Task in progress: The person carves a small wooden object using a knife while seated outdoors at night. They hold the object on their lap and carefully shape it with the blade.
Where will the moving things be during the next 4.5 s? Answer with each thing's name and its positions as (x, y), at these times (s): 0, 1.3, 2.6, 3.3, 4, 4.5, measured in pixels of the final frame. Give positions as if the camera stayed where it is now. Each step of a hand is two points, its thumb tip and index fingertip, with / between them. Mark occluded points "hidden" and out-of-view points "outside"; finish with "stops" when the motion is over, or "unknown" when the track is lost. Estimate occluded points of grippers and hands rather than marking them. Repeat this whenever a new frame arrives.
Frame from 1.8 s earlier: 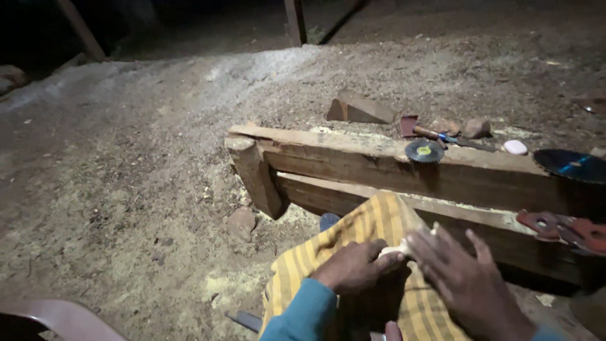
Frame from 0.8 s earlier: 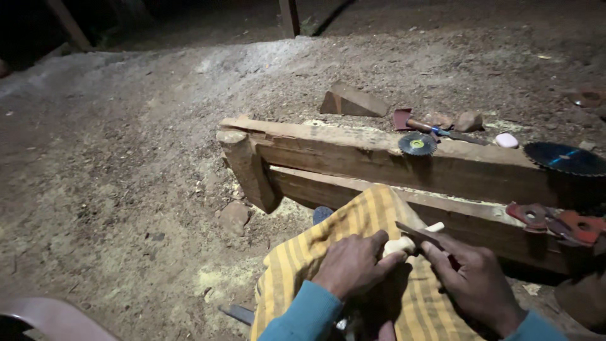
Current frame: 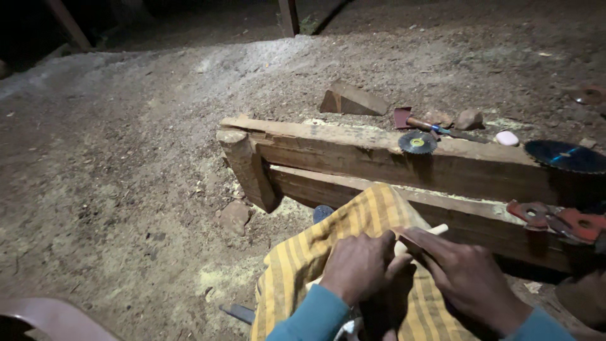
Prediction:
turned pale wooden spindle: (395, 249) (370, 231) (384, 243) (385, 245) (377, 240) (379, 242)
small folded piece of sandpaper: (412, 243) (431, 238) (425, 252) (423, 255) (423, 252) (423, 247)
left hand: (409, 258)/(388, 245) (394, 241)/(382, 233) (404, 260)/(397, 242) (405, 262)/(400, 254) (396, 248)/(400, 250) (407, 256)/(403, 243)
right hand: (416, 257)/(400, 225) (444, 242)/(433, 219) (427, 255)/(417, 253) (433, 252)/(422, 255) (430, 265)/(419, 252) (434, 246)/(423, 253)

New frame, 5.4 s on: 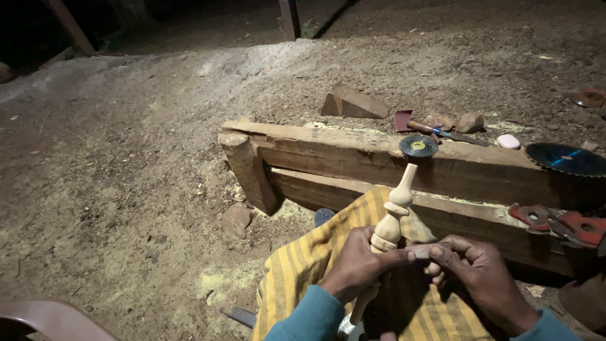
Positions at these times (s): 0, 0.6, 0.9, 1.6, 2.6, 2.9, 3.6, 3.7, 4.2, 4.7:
turned pale wooden spindle: (383, 244) (383, 243) (386, 244) (386, 246) (376, 241) (376, 241) (388, 240) (390, 240) (393, 256) (389, 255)
small folded piece of sandpaper: (423, 251) (423, 251) (425, 251) (428, 258) (418, 249) (418, 250) (439, 235) (446, 231) (438, 240) (424, 252)
left hand: (409, 258)/(405, 242) (412, 258)/(406, 240) (417, 260)/(413, 240) (419, 263)/(417, 242) (407, 253)/(399, 240) (405, 256)/(398, 240) (402, 243)/(392, 228) (404, 246)/(392, 230) (404, 271)/(397, 243) (400, 270)/(384, 244)
right hand: (437, 250)/(427, 259) (434, 252)/(426, 259) (435, 253)/(428, 262) (427, 261)/(422, 269) (436, 250)/(426, 259) (431, 252)/(423, 261) (450, 242)/(439, 246) (457, 238)/(444, 239) (441, 249)/(432, 230) (426, 269)/(414, 235)

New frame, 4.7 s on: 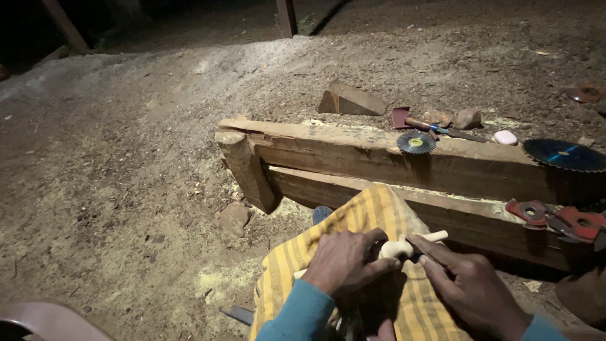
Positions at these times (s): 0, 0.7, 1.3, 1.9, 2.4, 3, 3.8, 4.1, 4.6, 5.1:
turned pale wooden spindle: (385, 252) (389, 254) (387, 252) (390, 254) (392, 257) (393, 255) (396, 254) (397, 258) (387, 265) (386, 255)
small folded piece of sandpaper: (420, 248) (415, 246) (417, 249) (412, 247) (420, 251) (411, 242) (416, 244) (409, 255) (415, 250) (417, 249)
left hand: (397, 266)/(381, 242) (395, 267)/(380, 252) (395, 266)/(380, 248) (399, 270)/(385, 250) (400, 273)/(382, 258) (399, 273)/(383, 256) (410, 268)/(386, 258) (404, 270)/(382, 255) (405, 277)/(385, 261) (403, 266)/(384, 249)
right hand: (422, 265)/(410, 232) (421, 262)/(403, 228) (428, 268)/(409, 232) (425, 265)/(403, 231) (434, 268)/(411, 236) (426, 260)/(404, 229) (429, 260)/(407, 230) (420, 269)/(397, 239) (430, 260)/(406, 238) (430, 270)/(410, 233)

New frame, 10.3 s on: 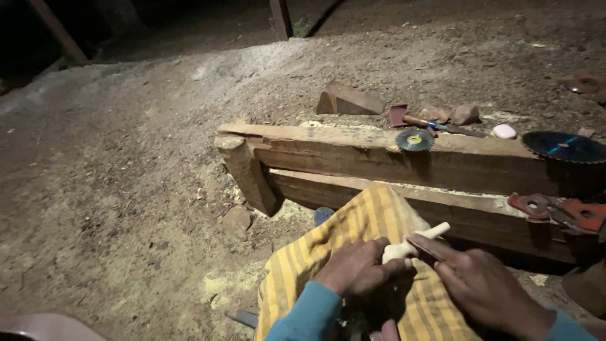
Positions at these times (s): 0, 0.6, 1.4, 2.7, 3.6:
turned pale wooden spindle: (387, 254) (395, 255) (400, 251) (385, 250) (387, 248)

